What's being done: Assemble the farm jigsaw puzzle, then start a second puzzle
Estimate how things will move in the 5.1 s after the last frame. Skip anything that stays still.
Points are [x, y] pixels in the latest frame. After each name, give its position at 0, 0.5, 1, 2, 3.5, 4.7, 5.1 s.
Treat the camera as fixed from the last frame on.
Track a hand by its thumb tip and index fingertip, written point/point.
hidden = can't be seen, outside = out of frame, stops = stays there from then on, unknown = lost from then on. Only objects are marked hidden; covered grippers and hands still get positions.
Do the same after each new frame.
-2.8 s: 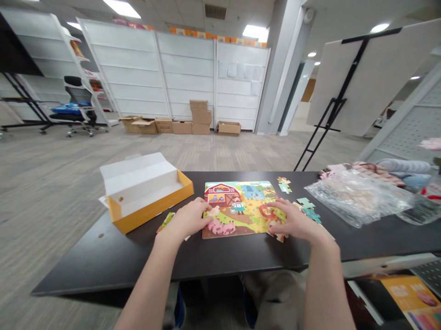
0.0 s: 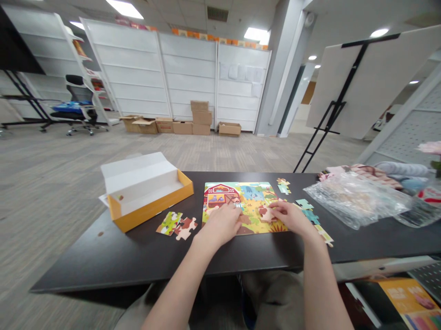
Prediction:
cream and brown puzzle piece: [266, 214] [267, 217] [267, 217] [246, 206] [254, 199] stops
pink and brown puzzle piece: [185, 228] [188, 225] [187, 224] [232, 203] [232, 202] [241, 210] [241, 204]
left hand: [237, 220]/[240, 218] [184, 232]/[188, 217] [184, 236]/[189, 220] [235, 202]/[229, 200] [237, 198]/[228, 199] [247, 207]/[243, 203] [245, 202]/[241, 196]
right hand: [271, 211]/[267, 210] [271, 215]/[268, 213] [271, 213]/[268, 213] [252, 205]/[251, 201] [255, 203]/[258, 190] [253, 203]/[257, 202] [252, 201]/[262, 207]

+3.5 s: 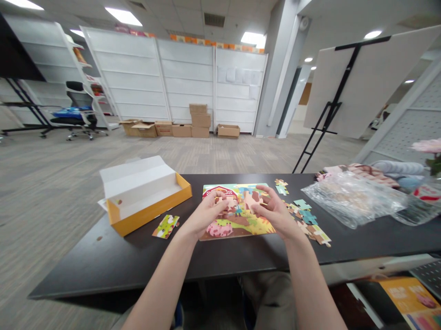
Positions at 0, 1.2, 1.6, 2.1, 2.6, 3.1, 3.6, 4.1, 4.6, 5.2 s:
cream and brown puzzle piece: [252, 201] [250, 203] [251, 204] [251, 203] [252, 200] [253, 206] [297, 207] [325, 218] [326, 219] [328, 221]
pink and brown puzzle piece: [229, 204] [239, 211] [239, 205] [238, 204] [241, 196] [242, 204] [235, 206] [233, 206] [236, 207] [226, 192]
left hand: [234, 200]/[226, 201] [244, 209]/[240, 205] [242, 204]/[239, 198] [241, 203]/[236, 197] [238, 200]/[238, 198] [247, 207]/[239, 209] [226, 206]/[228, 203] [226, 207]/[230, 202] [233, 210]/[237, 201] [223, 197]/[226, 186]
right hand: [253, 204]/[255, 191] [250, 204]/[255, 203] [249, 203]/[260, 208] [251, 202]/[260, 205] [246, 200]/[254, 205] [249, 205]/[251, 206] [302, 204]/[299, 201] [332, 218]/[331, 217] [308, 204]/[304, 203] [265, 208]/[271, 209]

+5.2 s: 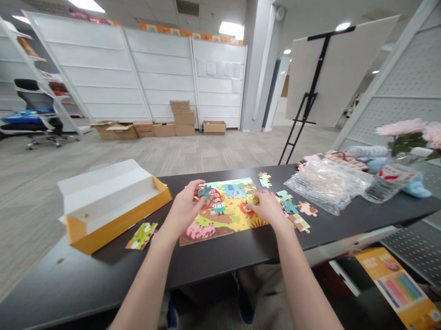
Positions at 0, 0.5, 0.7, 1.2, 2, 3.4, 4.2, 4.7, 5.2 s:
pink and brown puzzle piece: [205, 192] [171, 204] [171, 208] [174, 215] hidden hidden hidden hidden hidden
yellow-green puzzle piece: [253, 199] [249, 204] [246, 205] [237, 198] hidden hidden hidden hidden hidden
pink and white animal puzzle piece: hidden hidden hidden [267, 198] [267, 199] [234, 199] [230, 198] [234, 198] [234, 198]
left hand: [202, 198]/[205, 186] [165, 211]/[174, 201] [167, 215]/[173, 206] [176, 217]/[174, 214] [184, 215]/[185, 211] stops
right hand: [248, 203]/[255, 203] [250, 210]/[248, 200] [248, 211]/[245, 200] [240, 202]/[235, 193] [263, 199]/[261, 193] [232, 200]/[238, 199] [229, 201]/[226, 199] [251, 197]/[250, 193] [251, 202]/[248, 196]

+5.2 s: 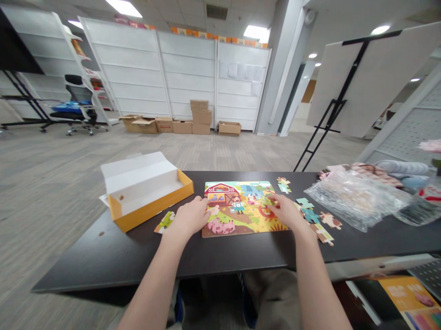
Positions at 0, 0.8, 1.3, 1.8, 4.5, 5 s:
green patterned puzzle piece: [267, 201] [267, 201] [270, 201] [248, 189] hidden hidden
right hand: [269, 205]/[267, 199] [267, 204]/[266, 198] [269, 204]/[267, 197] [251, 187]/[249, 184] unknown

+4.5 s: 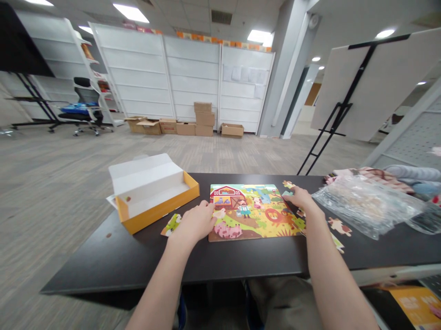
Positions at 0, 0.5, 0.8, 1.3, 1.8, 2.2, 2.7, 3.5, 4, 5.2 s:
pale blue and green puzzle piece: hidden [288, 185] [258, 183] [249, 186] [249, 187] [247, 189] [247, 188] [253, 188] [256, 188] [256, 188]
left hand: [214, 216]/[213, 212] [214, 217]/[213, 212] [215, 216]/[214, 211] [215, 216]/[214, 211] [215, 216]/[214, 211] [214, 217]/[214, 212] [215, 216]/[214, 210] [215, 216]/[214, 212] [216, 216]/[214, 212] [235, 214]/[237, 209]

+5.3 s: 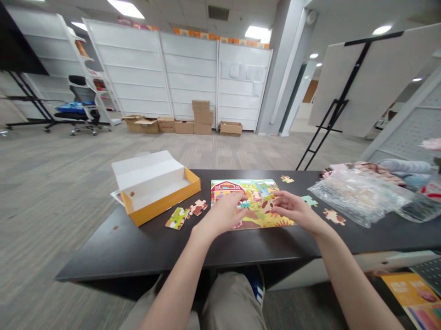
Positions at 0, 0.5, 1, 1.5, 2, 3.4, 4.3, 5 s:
cow face puzzle piece: [269, 204] [261, 212] [261, 206] [267, 205] [272, 209] [281, 205] stops
teal puzzle piece: [309, 200] [309, 200] [309, 200] [309, 200] [309, 200] [310, 197] [258, 182] [260, 183]
left hand: [246, 210]/[249, 202] [257, 212]/[260, 197] [259, 205]/[260, 197] [264, 209]/[265, 197] [269, 216]/[271, 212] [256, 200]/[254, 202] [252, 201]/[252, 201] [252, 202]/[251, 203]
right hand: [273, 209]/[269, 197] [267, 213]/[263, 207] [267, 210]/[261, 202] [273, 204]/[277, 209] [279, 210]/[276, 208] [309, 200]/[311, 195] [261, 179]/[260, 178] [256, 183]/[255, 181]

